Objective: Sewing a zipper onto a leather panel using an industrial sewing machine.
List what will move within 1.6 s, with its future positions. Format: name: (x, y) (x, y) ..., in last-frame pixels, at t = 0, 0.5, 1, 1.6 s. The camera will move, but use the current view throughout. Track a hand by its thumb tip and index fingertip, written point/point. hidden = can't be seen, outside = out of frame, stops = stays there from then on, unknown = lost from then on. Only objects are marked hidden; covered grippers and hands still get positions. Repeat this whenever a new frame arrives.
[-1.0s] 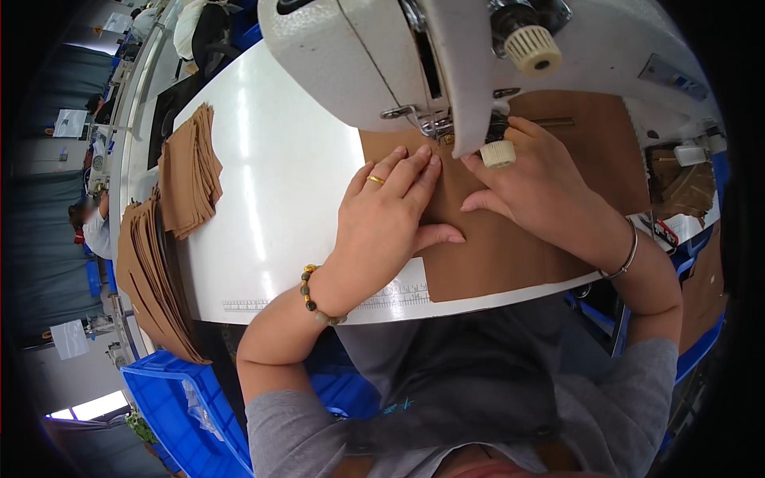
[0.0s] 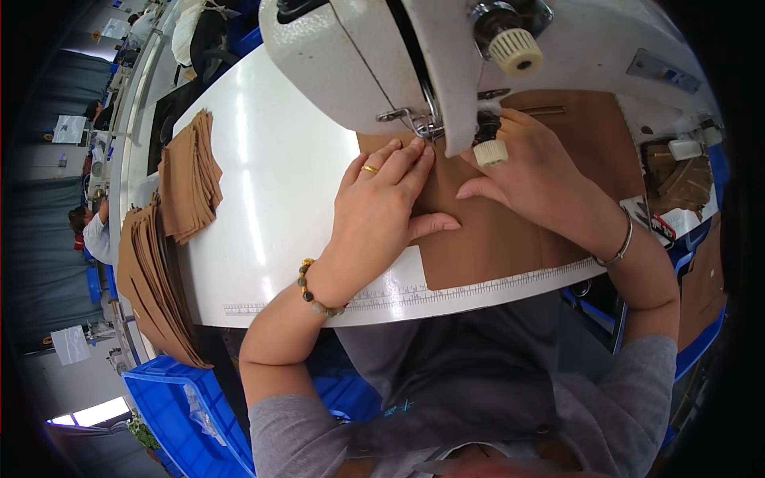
left hand: (450, 226)/(426, 149) (448, 222)/(425, 148) (450, 222)/(425, 149) (424, 200)/(431, 146)
right hand: (465, 195)/(471, 156) (512, 87)/(502, 82) (503, 117)/(510, 108) (371, 288)/(427, 133)

